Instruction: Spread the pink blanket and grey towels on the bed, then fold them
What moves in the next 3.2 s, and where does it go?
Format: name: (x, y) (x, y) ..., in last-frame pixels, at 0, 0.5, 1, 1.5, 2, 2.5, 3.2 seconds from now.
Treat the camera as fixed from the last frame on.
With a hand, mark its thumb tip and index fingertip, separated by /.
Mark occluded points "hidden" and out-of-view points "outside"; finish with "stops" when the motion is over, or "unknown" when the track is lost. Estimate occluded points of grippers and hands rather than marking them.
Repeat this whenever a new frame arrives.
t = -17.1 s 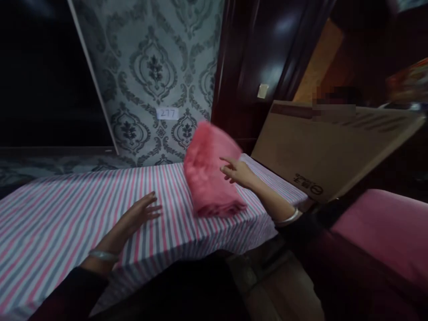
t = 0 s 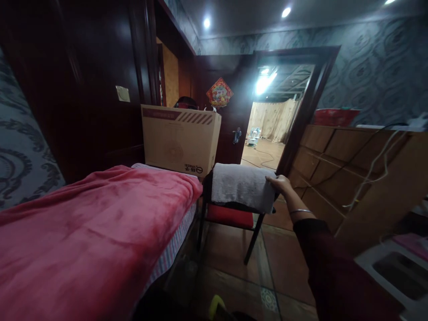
grey towel: (242, 186) (242, 181) (97, 225) (66, 289) (66, 298) outside outside
right hand: (268, 178)/(272, 183) (252, 148)/(251, 152) (105, 172)/(103, 163) (124, 250)/(122, 242) (113, 244)/(109, 240) (47, 259)/(38, 256) outside

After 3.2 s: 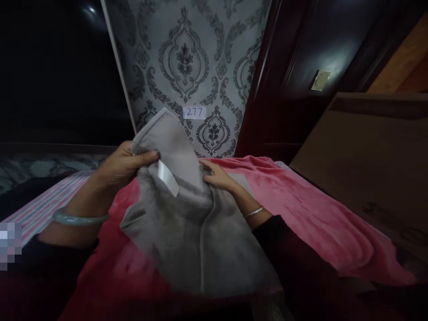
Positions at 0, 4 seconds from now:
left hand: (164, 155)/(159, 151) (185, 229)/(187, 215)
right hand: (205, 180)/(194, 165) (427, 147)/(411, 130)

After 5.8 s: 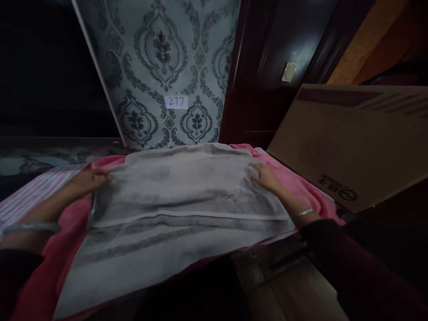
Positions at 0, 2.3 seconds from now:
grey towel: (187, 185) (170, 82)
left hand: (118, 175)/(110, 178) outside
right hand: (252, 176)/(249, 166) (324, 56)/(316, 56)

